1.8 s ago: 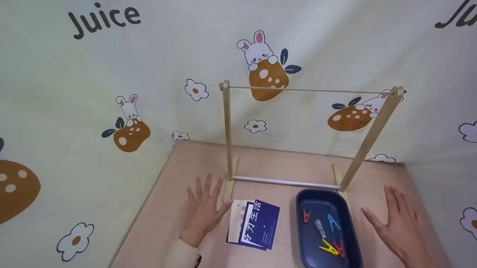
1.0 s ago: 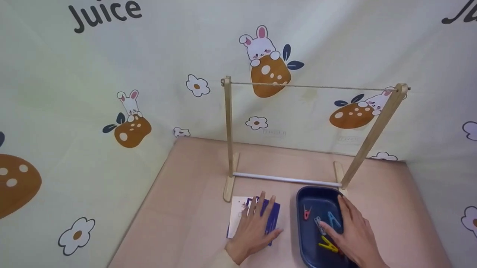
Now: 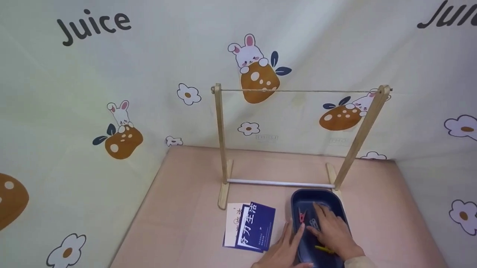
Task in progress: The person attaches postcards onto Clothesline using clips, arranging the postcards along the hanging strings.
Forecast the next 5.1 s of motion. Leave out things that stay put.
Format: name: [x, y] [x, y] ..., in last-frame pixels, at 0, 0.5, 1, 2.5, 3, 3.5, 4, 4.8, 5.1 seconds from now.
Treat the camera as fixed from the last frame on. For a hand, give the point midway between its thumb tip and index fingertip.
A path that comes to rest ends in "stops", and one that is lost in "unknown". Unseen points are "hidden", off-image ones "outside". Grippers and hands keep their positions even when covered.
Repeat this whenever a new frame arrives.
dark blue postcard with white characters: [258, 226] [258, 226] [258, 226] [258, 226] [259, 224] [259, 225] [260, 226] [255, 200] [252, 179]
gray clothespin: [314, 224] [314, 223] [314, 229] [310, 221] [303, 214] [303, 212] [304, 210] [294, 190] [285, 166]
left hand: [305, 245] [305, 246] [304, 250] [259, 233] [256, 233] [253, 235] [254, 236] [249, 211] [246, 192]
right hand: [307, 217] [309, 226] [312, 232] [306, 219] [300, 214] [299, 212] [301, 210] [289, 192] [282, 169]

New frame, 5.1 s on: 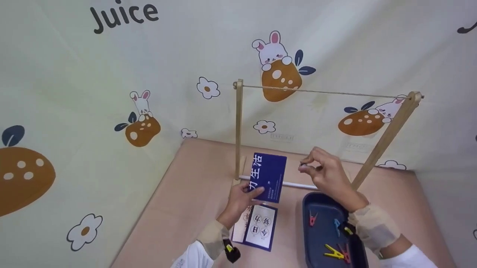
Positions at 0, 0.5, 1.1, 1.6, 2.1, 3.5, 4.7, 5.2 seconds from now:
dark blue postcard with white characters: [267, 177] [260, 150] [256, 121] [258, 112] stops
gray clothespin: [303, 167] [293, 137] [276, 86] [272, 79] [266, 86] stops
left hand: [258, 189] [252, 162] [247, 135] [250, 128] [250, 129] [243, 134] [274, 185] [287, 204]
right hand: [298, 170] [289, 138] [273, 82] [269, 70] [263, 79] [280, 86] [322, 165] [319, 188]

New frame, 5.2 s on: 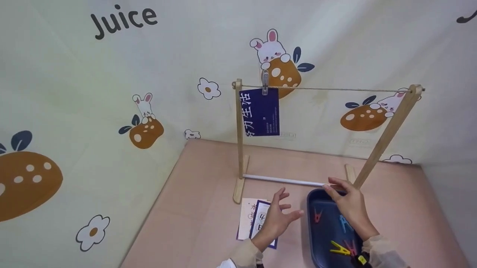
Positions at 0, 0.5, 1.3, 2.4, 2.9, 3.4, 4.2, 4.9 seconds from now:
red clothespin: [317, 216] [317, 216] [317, 216] [317, 218] [317, 218] [318, 218] [320, 205] [316, 195]
left hand: [291, 201] [301, 222] [310, 236] [311, 245] [311, 247] [310, 247] [310, 247] [301, 242]
right hand: [323, 184] [320, 199] [320, 204] [310, 212] [309, 213] [311, 215] [317, 206] [309, 197]

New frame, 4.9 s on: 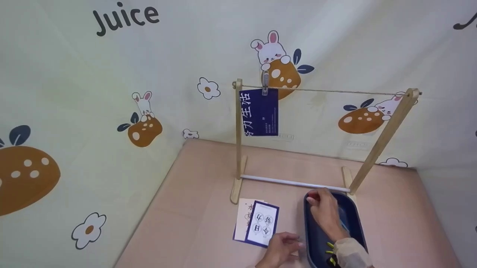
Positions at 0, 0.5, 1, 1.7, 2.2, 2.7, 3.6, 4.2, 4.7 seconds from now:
white postcard with blue border: [262, 224] [262, 224] [263, 224] [262, 225] [265, 224] [268, 224] [277, 192] [285, 157] [288, 135]
red clothespin: [313, 196] [307, 195] [299, 203] [296, 212] [296, 213] [295, 211] [304, 184] [303, 147] [302, 104]
left hand: [298, 243] [277, 231] [262, 228] [255, 229] [254, 228] [258, 232] [268, 201] [278, 167] [278, 146]
right hand: [306, 198] [299, 195] [293, 203] [290, 210] [291, 210] [290, 210] [298, 182] [299, 142] [301, 98]

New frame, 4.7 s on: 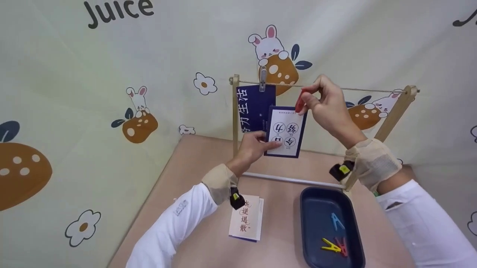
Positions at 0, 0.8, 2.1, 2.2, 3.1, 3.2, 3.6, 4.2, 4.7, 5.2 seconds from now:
white postcard with blue border: [285, 132] [285, 111] stops
red clothespin: [300, 101] [301, 74] [292, 81] stops
left hand: [276, 143] [276, 125] [277, 132] [278, 132] [278, 152] [280, 157] [290, 175] [297, 199] [301, 214] [307, 226]
right hand: [299, 95] [298, 66] [289, 82] [290, 84] [317, 133] [321, 138] [329, 157] [333, 179] [329, 194] [328, 198]

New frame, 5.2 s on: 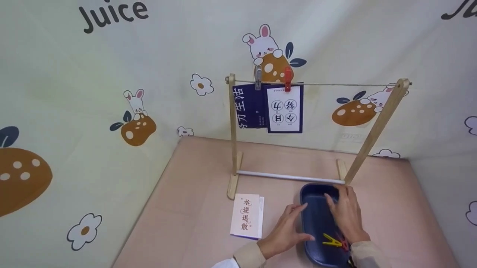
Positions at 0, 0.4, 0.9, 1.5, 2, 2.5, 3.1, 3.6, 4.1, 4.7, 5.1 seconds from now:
light blue clothespin: hidden hidden hidden hidden [331, 214] [327, 209] [322, 204] [320, 202] [317, 199] [304, 196] [295, 196]
left hand: [308, 222] [309, 227] [308, 231] [306, 233] [306, 233] [306, 234] [307, 234] [302, 234] [287, 228] [256, 223] [241, 221]
right hand: [328, 193] [329, 201] [330, 209] [332, 214] [330, 219] unknown

